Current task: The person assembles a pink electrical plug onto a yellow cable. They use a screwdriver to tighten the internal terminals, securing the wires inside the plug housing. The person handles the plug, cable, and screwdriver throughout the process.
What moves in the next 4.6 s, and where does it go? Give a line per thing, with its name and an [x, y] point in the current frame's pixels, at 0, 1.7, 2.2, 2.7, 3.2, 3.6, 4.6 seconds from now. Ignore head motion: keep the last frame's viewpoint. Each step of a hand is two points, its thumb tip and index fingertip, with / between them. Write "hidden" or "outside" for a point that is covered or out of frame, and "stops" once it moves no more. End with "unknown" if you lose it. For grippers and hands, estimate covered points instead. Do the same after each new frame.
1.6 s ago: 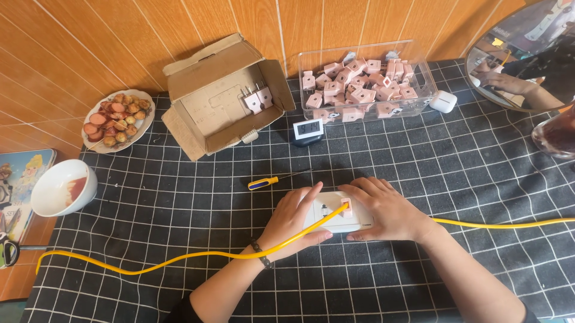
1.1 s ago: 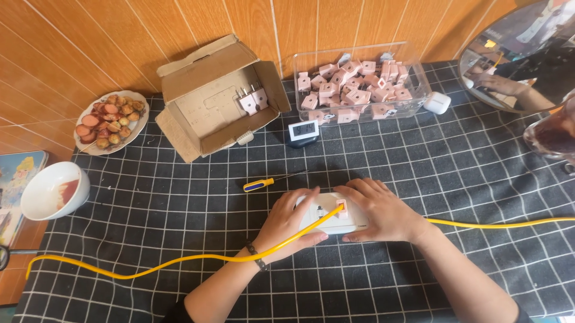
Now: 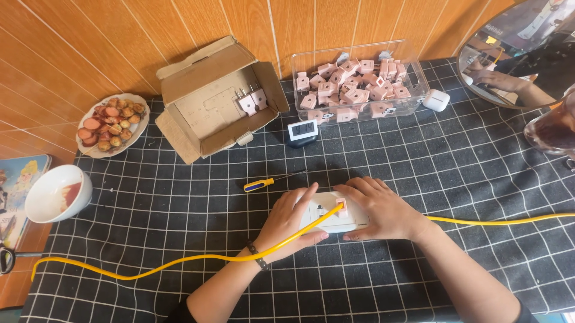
white bowl with red sauce: [58, 194] [62, 193] [65, 185] [83, 171] stops
left hand: [325, 235]/[320, 187] [82, 176]/[24, 172] [96, 179]/[20, 165] [119, 177]/[61, 147] [117, 170]/[40, 143] [110, 162]/[31, 147] [110, 153]/[28, 148]

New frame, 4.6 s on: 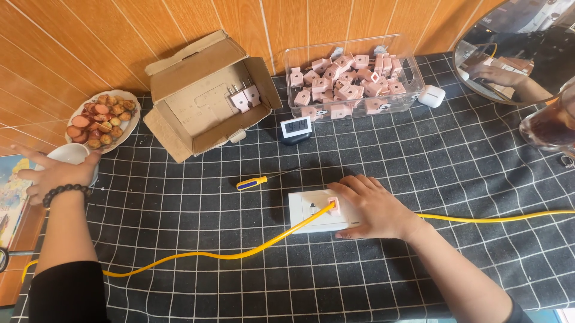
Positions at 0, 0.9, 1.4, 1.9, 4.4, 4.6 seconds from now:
round sausage slice: hidden [98, 115] [79, 122] hidden hidden hidden
left hand: [98, 151]/[12, 148] [104, 132]/[102, 113] [66, 123]/[74, 120] unknown

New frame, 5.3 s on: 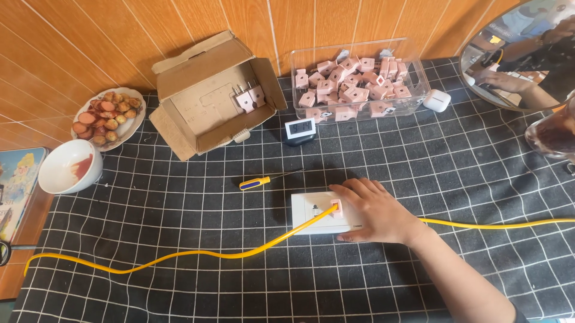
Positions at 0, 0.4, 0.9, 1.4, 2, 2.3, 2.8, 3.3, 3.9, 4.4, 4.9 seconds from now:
thin wooden skewer: hidden hidden [16, 121] [28, 121] [41, 128] [43, 128] [41, 128] [44, 130] [39, 129] hidden hidden
left hand: [317, 312]/[313, 316] [161, 215]/[172, 227] [83, 122]/[82, 116] [69, 124]/[70, 126] [89, 130]/[88, 125] [87, 128]/[85, 122] [90, 133]/[83, 125] [86, 130]/[89, 129] [97, 135]/[85, 127] [50, 162]/[53, 160] [49, 134]/[53, 130]

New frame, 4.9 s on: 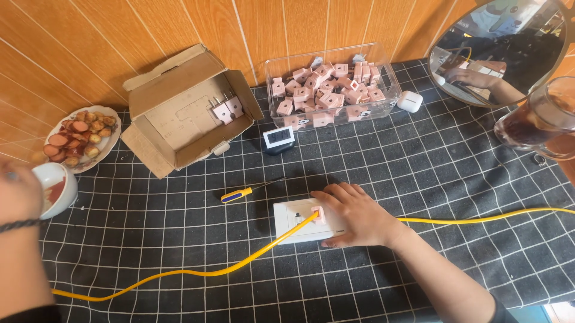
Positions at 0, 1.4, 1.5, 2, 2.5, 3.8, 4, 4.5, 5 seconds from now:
left hand: [14, 159]/[19, 155] [92, 164]/[94, 163] [92, 165]/[93, 164] [145, 195]/[132, 207] [274, 303]/[276, 288] [307, 239]/[305, 193] stops
right hand: [324, 248]/[312, 196] [322, 247]/[311, 194] [322, 247]/[311, 194] [323, 246]/[310, 191] [322, 247]/[310, 190] [318, 252]/[310, 192] [319, 251]/[310, 191] [318, 252]/[310, 188] [319, 253]/[311, 184]

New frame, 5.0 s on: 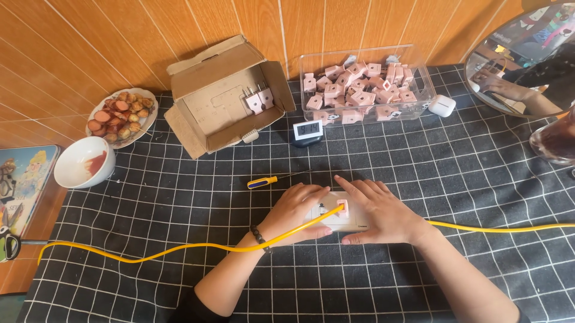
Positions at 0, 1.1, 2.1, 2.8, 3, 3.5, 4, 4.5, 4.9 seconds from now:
left hand: [330, 231]/[331, 186] [330, 232]/[330, 186] [330, 231]/[333, 188] [331, 231]/[331, 183] [330, 231]/[332, 186] [329, 230]/[331, 181] [330, 231]/[333, 190] [341, 247]/[358, 227] [333, 235]/[336, 203]
right hand: [341, 248]/[338, 180] [341, 246]/[336, 186] [343, 242]/[335, 187] [345, 241]/[336, 185] [345, 240]/[336, 184] [345, 240]/[336, 184] [344, 240]/[335, 187] [342, 243]/[337, 201] [340, 244]/[335, 195]

